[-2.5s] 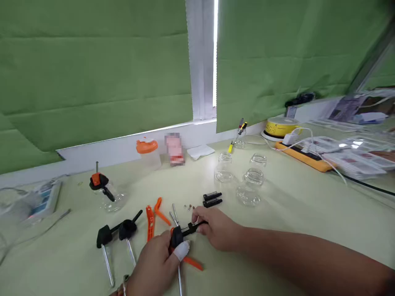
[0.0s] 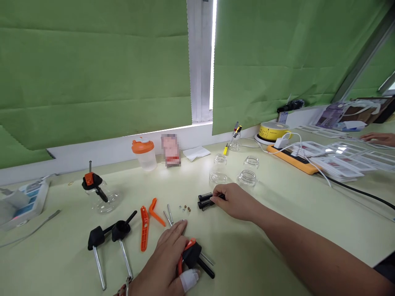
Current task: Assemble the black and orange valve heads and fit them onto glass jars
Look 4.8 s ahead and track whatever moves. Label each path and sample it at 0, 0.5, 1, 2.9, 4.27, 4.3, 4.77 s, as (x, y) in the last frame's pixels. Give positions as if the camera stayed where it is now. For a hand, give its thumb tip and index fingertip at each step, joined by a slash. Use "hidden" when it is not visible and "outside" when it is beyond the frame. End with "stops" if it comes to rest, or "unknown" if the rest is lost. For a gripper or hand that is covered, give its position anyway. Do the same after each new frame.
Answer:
black valve head with metal spout: (192, 255) (192, 253) (192, 253) (205, 291) (193, 227) (191, 234) (116, 224)
black plastic plunger tube: (218, 197) (211, 217) (206, 210) (211, 208) stops
orange lever: (181, 261) (181, 260) (180, 265) (201, 287) (128, 234) stops
metal pin: (207, 257) (207, 256) (208, 257) (181, 221) (173, 227) stops
left hand: (193, 273)/(193, 241) (193, 273)/(194, 245) (194, 273)/(195, 246) outside (165, 251)/(168, 231) (174, 262)/(177, 233) (123, 231)/(121, 214)
right hand: (213, 198)/(215, 202) (213, 222)/(212, 217) (203, 216)/(195, 206) (187, 227)/(181, 230) (188, 246)/(184, 228) (186, 255)/(181, 235) (185, 289)/(169, 260)

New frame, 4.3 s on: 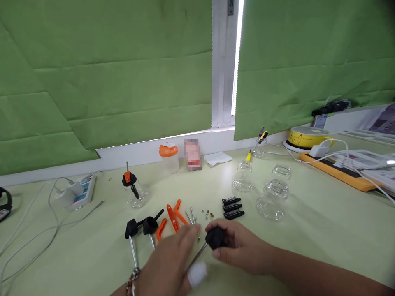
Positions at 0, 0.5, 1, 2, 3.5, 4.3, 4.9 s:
black valve head with metal spout: (215, 238) (149, 217) (111, 229) hidden (117, 229) stops
black valve head with metal spout: (130, 180) (130, 180) (130, 180) (147, 204) (183, 254) (177, 251) (181, 249)
clear glass jar: (137, 195) (137, 195) (137, 195) (165, 245) (187, 281) (192, 282) (211, 243)
black plastic plunger tube: (136, 192) (136, 192) (136, 192) (164, 235) (186, 283) (190, 284) (209, 241)
orange lever: (127, 177) (127, 177) (127, 177) (163, 190) (202, 246) (193, 233) (179, 225)
left hand: (200, 262)/(202, 234) (155, 224)/(153, 209) (117, 231)/(114, 229) (153, 202)/(152, 188) (197, 240)/(189, 242) (187, 229)/(184, 234) (185, 226)/(182, 218)
right hand: (213, 257)/(206, 236) (213, 290)/(195, 259) (212, 289)/(197, 265) (213, 224)/(206, 237) (216, 221)/(223, 232) (220, 222)/(214, 220) (224, 230)/(213, 225)

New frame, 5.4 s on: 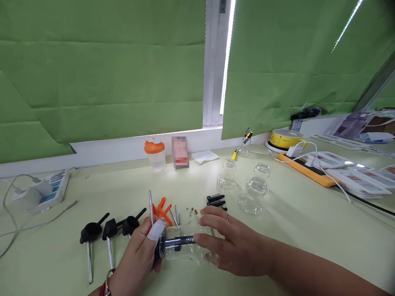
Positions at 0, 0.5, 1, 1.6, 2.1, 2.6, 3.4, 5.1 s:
black valve head with metal spout: (160, 246) (159, 244) (163, 240) (169, 235) (171, 254) (177, 225) (158, 239) (172, 260)
clear glass jar: (193, 242) (191, 236) (193, 245) (210, 239) (219, 248) (215, 237) (268, 215) (280, 194)
black plastic plunger tube: (186, 240) (189, 234) (192, 243) (206, 237) (213, 245) (208, 230) (186, 228) (204, 245)
orange lever: (158, 220) (156, 216) (161, 218) (168, 221) (168, 273) (176, 249) (153, 218) (171, 280)
right hand: (210, 260)/(193, 232) (211, 264)/(197, 215) (208, 266)/(202, 273) (228, 245)/(221, 253) (236, 258)/(234, 274) (228, 264)/(221, 220) (275, 230)/(287, 218) (199, 251)/(211, 269)

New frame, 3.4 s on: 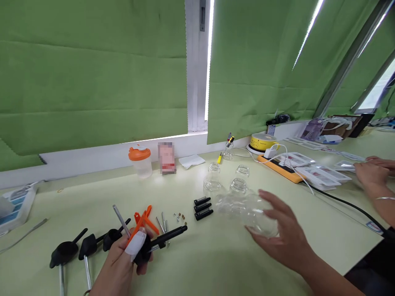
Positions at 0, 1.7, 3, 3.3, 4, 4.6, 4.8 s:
black valve head with metal spout: (144, 250) (158, 269) (166, 250) (164, 253) (167, 257) stops
clear glass jar: (247, 212) (258, 193) stops
black plastic plunger tube: (173, 234) (190, 249) (190, 241) (189, 243) (187, 247) (188, 243) (188, 243)
orange lever: (138, 228) (157, 289) (174, 277) (173, 284) (178, 289) (180, 283) (180, 284)
metal pin: hidden (172, 253) (176, 241) (174, 243) (175, 249) (175, 246) (175, 245)
left hand: (148, 231)/(152, 240) (159, 270)/(151, 234) (178, 256)/(176, 253) (172, 262)/(161, 273) (176, 267)/(163, 278) (178, 257)/(165, 274) (179, 256)/(165, 274)
right hand: (254, 226)/(261, 213) (184, 255)/(196, 271) (190, 244)/(185, 231) (189, 245)/(185, 236) (189, 251)/(181, 241) (187, 247)/(185, 241) (188, 246)/(187, 242)

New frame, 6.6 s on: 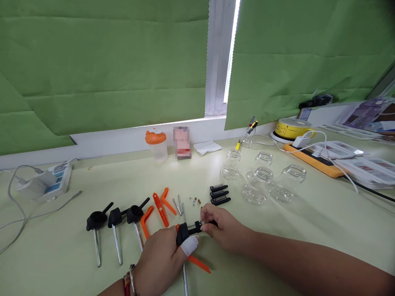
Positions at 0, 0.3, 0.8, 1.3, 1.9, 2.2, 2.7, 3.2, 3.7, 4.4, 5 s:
black valve head with metal spout: (183, 234) (182, 233) (182, 233) (182, 233) (180, 234) (178, 229) (188, 243) (188, 242) (188, 242) (188, 242) (188, 246)
black plastic plunger tube: (204, 224) (205, 224) (205, 224) (204, 224) (205, 224) (214, 210) (223, 206) (231, 202) (213, 221) (220, 209) hidden
orange lever: (196, 261) (195, 261) (195, 260) (195, 260) (192, 262) (187, 259) (184, 270) (183, 264) (183, 263) (184, 265) (183, 270)
metal pin: (191, 226) (191, 226) (191, 226) (192, 225) (191, 226) (190, 220) (199, 235) (201, 234) (201, 233) (201, 234) (199, 237)
small metal nut: hidden hidden hidden hidden (216, 245) (216, 245) (216, 245) (216, 245) (216, 245) (216, 245) (201, 219)
left hand: (196, 234)/(180, 251) (194, 234)/(180, 251) (195, 235)/(181, 251) (195, 235)/(182, 251) (194, 236)/(183, 248) (191, 233)/(182, 247) (195, 251)/(179, 258) (196, 248)/(181, 258) (195, 247)/(181, 257) (196, 248)/(179, 258) (195, 254)/(182, 260)
right hand: (203, 230)/(204, 226) (203, 229)/(204, 224) (203, 229)/(203, 223) (203, 228)/(202, 223) (203, 229)/(205, 228) (213, 213)/(214, 214) (217, 206)/(219, 210) (227, 200)/(233, 207) (211, 228)/(217, 227) (219, 212)/(220, 212) (203, 224)/(207, 231)

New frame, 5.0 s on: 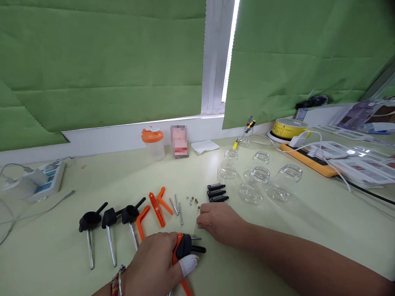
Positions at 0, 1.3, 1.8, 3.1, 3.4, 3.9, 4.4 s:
black valve head with metal spout: (185, 247) (182, 239) (187, 247) (196, 285) (188, 240) (222, 187) (215, 195)
orange lever: (179, 271) (177, 267) (179, 269) (196, 272) (174, 255) (166, 222) (150, 211)
metal pin: (196, 238) (196, 236) (177, 229) (181, 219) (186, 213) stops
left hand: (192, 254)/(178, 261) (190, 247)/(178, 257) (191, 261)/(186, 259) outside/(190, 295) (187, 257)/(192, 251) (175, 212)/(172, 205) (150, 213)/(149, 202)
right hand: (200, 224)/(204, 231) (206, 238)/(219, 246) (200, 247)/(209, 256) (194, 223)/(184, 219) (190, 248)/(182, 236) (217, 195)/(218, 183) (215, 204)/(214, 188)

